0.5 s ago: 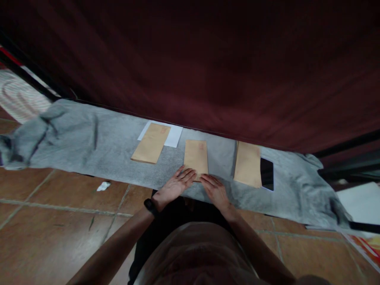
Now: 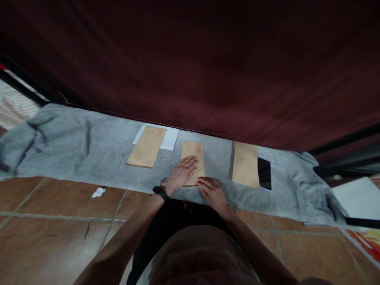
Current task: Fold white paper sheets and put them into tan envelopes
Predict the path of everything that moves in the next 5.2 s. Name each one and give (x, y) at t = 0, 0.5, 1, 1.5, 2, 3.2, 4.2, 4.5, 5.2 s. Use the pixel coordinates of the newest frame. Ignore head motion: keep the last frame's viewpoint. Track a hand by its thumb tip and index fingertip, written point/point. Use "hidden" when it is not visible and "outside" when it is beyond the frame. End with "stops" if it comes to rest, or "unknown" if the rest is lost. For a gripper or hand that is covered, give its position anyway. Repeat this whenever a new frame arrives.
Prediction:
left hand: (195, 171)/(198, 163) (195, 184)/(198, 174) (190, 185)/(193, 183) (190, 185)/(192, 186) (190, 185)/(190, 186) (185, 183)/(190, 179) (209, 202)/(209, 183) (204, 203)/(201, 183) (194, 202)/(195, 184)
right hand: (200, 188)/(195, 185) (200, 187)/(195, 184) (200, 186)/(195, 185) (200, 186)/(196, 184) (193, 184)/(193, 185) (183, 200)/(184, 184) (203, 199)/(200, 185) stops

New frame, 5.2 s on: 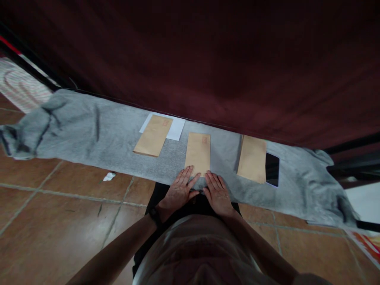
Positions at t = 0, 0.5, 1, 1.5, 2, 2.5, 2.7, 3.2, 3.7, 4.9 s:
left hand: (198, 192)/(200, 175) (197, 191)/(199, 175) (198, 191)/(199, 174) (198, 191)/(199, 174) (197, 191)/(199, 175) (198, 191)/(199, 174) (197, 191)/(199, 175) (196, 178)/(199, 166) (205, 147)/(206, 138) (204, 175)/(207, 166)
right hand: (205, 189)/(205, 175) (201, 191)/(199, 177) (204, 166)/(201, 156) (201, 146)/(202, 137) (202, 158)/(200, 147) (202, 171)/(200, 160) (201, 180)/(199, 167) (201, 190)/(199, 176) stops

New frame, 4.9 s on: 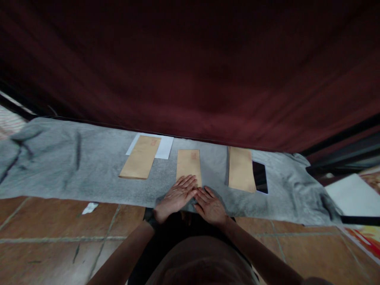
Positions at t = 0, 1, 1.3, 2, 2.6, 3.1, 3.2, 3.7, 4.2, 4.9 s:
left hand: (196, 193)/(198, 183) (191, 178)/(191, 165) (198, 168)/(198, 159) (193, 209)/(192, 190) (188, 211)/(190, 193) (189, 213)/(190, 193) (190, 213)/(190, 193) (188, 212)/(190, 193) (187, 210)/(189, 192) (187, 208)/(189, 192)
right hand: (195, 206)/(192, 195) (194, 206)/(191, 193) (195, 206)/(191, 194) (195, 206)/(191, 193) (199, 204)/(196, 190) (192, 211)/(190, 195) (193, 211)/(191, 195) (201, 209)/(198, 194) (193, 173)/(191, 163) (195, 177)/(193, 167)

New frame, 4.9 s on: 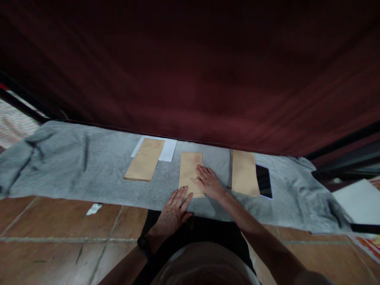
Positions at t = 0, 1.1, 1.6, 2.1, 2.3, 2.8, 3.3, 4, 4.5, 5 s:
tan paper envelope: (192, 174) (191, 174) (191, 174) (192, 174) (191, 174) (191, 174) (191, 175) (193, 172) (202, 167) (198, 170)
left hand: (189, 212)/(192, 195) (190, 207)/(191, 190) (203, 171)/(203, 160) (204, 188)/(204, 176) (202, 201)/(203, 186) (194, 218)/(193, 197) (186, 209)/(186, 197) (189, 190)/(185, 179) (202, 190)/(199, 184) unknown
right hand: (198, 180)/(196, 170) (198, 212)/(193, 198) (197, 211)/(193, 197) (197, 210)/(193, 200) (197, 211)/(194, 201) (199, 211)/(194, 198) (202, 210)/(198, 197) (199, 200)/(197, 189) (208, 190)/(204, 187) (204, 202)/(200, 200)

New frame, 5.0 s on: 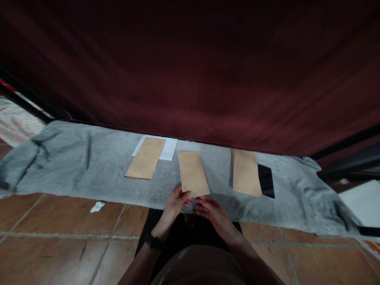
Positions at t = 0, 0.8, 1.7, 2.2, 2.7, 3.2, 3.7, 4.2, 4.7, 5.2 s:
tan paper envelope: (198, 169) (193, 173) stops
right hand: (204, 201)/(200, 199) (208, 202)/(203, 193) (201, 209)/(196, 196) (201, 208)/(196, 196) (201, 208)/(197, 198) (205, 206)/(197, 197) (205, 205)/(195, 197) (204, 181)/(200, 171) (200, 166)/(199, 157) (201, 181)/(199, 169)

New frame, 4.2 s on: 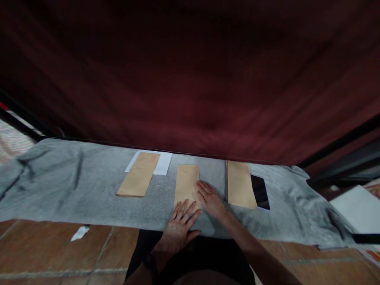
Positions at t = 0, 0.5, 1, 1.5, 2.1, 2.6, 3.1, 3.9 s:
left hand: (197, 233)/(201, 212) (197, 233)/(201, 212) (196, 233)/(201, 212) (193, 224)/(199, 212) (199, 181)/(199, 171) (200, 187)/(200, 178) (199, 214)/(200, 198) (193, 228)/(198, 214)
right hand: (200, 195)/(195, 185) (195, 180)/(194, 171) (197, 196)/(194, 184) (199, 227)/(195, 209) (202, 227)/(194, 212) (200, 227)/(194, 213) (201, 227)/(194, 214) (194, 181)/(193, 172)

